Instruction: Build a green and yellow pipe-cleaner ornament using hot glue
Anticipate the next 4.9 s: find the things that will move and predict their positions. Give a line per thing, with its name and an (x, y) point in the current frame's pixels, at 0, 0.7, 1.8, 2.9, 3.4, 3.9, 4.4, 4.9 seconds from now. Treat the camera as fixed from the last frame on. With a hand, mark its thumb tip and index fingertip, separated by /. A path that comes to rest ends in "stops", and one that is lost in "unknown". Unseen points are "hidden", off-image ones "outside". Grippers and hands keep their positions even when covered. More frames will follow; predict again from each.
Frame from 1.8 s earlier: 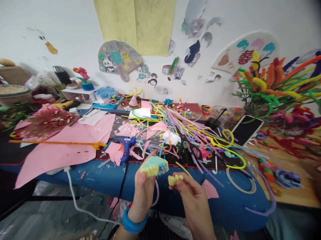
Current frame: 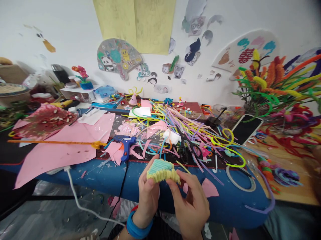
green and yellow pipe-cleaner ornament: (162, 171) (163, 173) (161, 174) (160, 178) (160, 179) (162, 181) (164, 182) (164, 182)
left hand: (150, 176)/(156, 155) (152, 181)/(157, 159) (150, 181)/(156, 160) (147, 180)/(158, 163) (148, 189)/(156, 163) (148, 184)/(161, 164) (151, 179)/(163, 166) (152, 184)/(160, 168)
right hand: (170, 180)/(174, 175) (173, 180)/(174, 174) (173, 186)/(170, 177) (173, 190)/(168, 184) (172, 189)/(168, 185) (178, 193)/(183, 187) (176, 191)/(179, 185) (176, 190)/(173, 183)

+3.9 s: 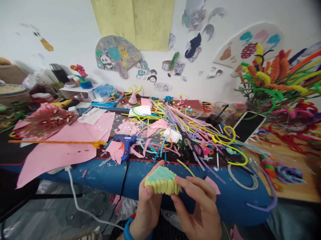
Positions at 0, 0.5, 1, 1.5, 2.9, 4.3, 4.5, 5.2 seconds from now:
green and yellow pipe-cleaner ornament: (162, 181) (165, 181) (165, 182) (164, 182) (167, 187) (167, 186) (167, 187) (168, 201)
left hand: (148, 183)/(161, 163) (151, 178)/(163, 165) (152, 183)/(160, 167) (150, 183)/(160, 166) (152, 182)/(167, 171) (155, 175)/(168, 172) (154, 176)/(168, 172) (161, 229)/(161, 178)
right hand: (179, 192)/(184, 187) (176, 190)/(180, 184) (176, 189)/(173, 183) (181, 191)/(185, 182) (181, 200)/(185, 186) (181, 199)/(186, 197) (178, 202)/(183, 200) (183, 211)/(176, 196)

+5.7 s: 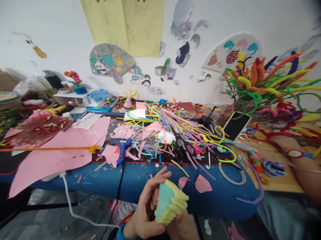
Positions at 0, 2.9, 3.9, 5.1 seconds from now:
green and yellow pipe-cleaner ornament: (170, 203) (228, 180) (219, 171) (226, 171)
left hand: (163, 230)/(165, 182) (172, 172)/(165, 144) (177, 169)/(183, 167) (180, 174)/(184, 173)
right hand: (174, 215)/(157, 191) (231, 182)/(237, 174) (222, 178)/(221, 166) (223, 167)/(225, 165)

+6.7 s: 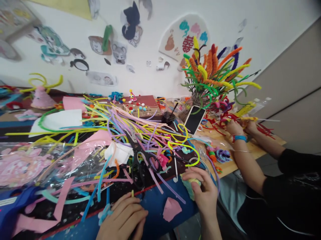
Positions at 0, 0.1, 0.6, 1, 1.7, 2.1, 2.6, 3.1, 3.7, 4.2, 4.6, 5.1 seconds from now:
green and yellow pipe-cleaner ornament: (192, 187) (189, 187) (188, 184) (192, 186) (179, 235) outside outside outside outside outside outside outside
right hand: (190, 179)/(191, 170) (192, 174)/(186, 174) (195, 173)/(184, 177) (206, 172)/(195, 177) (183, 185)/(187, 202) (171, 205)/(169, 220) (185, 223)/outside outside outside outside outside outside

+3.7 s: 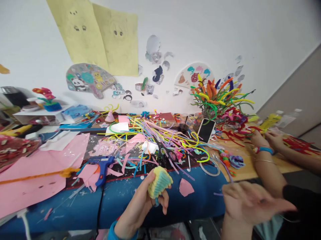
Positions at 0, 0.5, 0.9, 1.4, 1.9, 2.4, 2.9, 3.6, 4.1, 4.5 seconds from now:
green and yellow pipe-cleaner ornament: (160, 182) (167, 188) (166, 184) (163, 185) (166, 196) (167, 212) (162, 198) (164, 188) (165, 189) (165, 196)
left hand: (155, 171)/(169, 179) (166, 185)/(166, 173) (165, 190)/(165, 179) (166, 194)/(161, 178) (159, 198)/(160, 176) (156, 198)/(163, 189) (161, 192)/(162, 191) (160, 203)/(161, 179) (157, 190)/(161, 183) (159, 202)/(161, 184)
right hand: (298, 202)/(264, 196) (175, 187)/(173, 186) (174, 188)/(172, 187) (173, 193)/(172, 188) (174, 188)/(170, 180) (180, 201)/(176, 199) (162, 190)/(150, 200) (170, 191)/(171, 192) (167, 194)/(172, 196) (171, 194)/(162, 198)

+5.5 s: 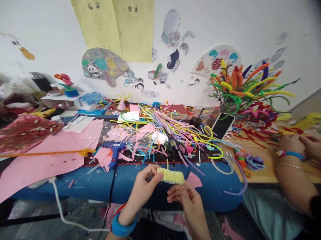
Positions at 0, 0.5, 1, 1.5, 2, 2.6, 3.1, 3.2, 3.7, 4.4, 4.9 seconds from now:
green and yellow pipe-cleaner ornament: (171, 176) (172, 181) (176, 187) (176, 200) (173, 207) (169, 212) (170, 220) (170, 220) (166, 221) (184, 194) (174, 197)
left hand: (164, 172)/(158, 180) (162, 177)/(162, 173) (168, 196)/(166, 192) (170, 218)/(171, 187) outside/(160, 171) outside/(182, 189) outside/(188, 206) (178, 239)/(186, 205) (175, 239)/(181, 214) (171, 197)/(172, 188) (168, 204)/(173, 189)
right hand: (178, 185)/(172, 186) (177, 188)/(174, 178) (184, 192)/(176, 180) (184, 209)/(180, 189) (185, 206)/(178, 189) (183, 214)/(174, 199) (183, 224)/(182, 213) (183, 223)/(180, 209) (176, 224)/(174, 211) (177, 201)/(167, 205) (173, 204)/(166, 199)

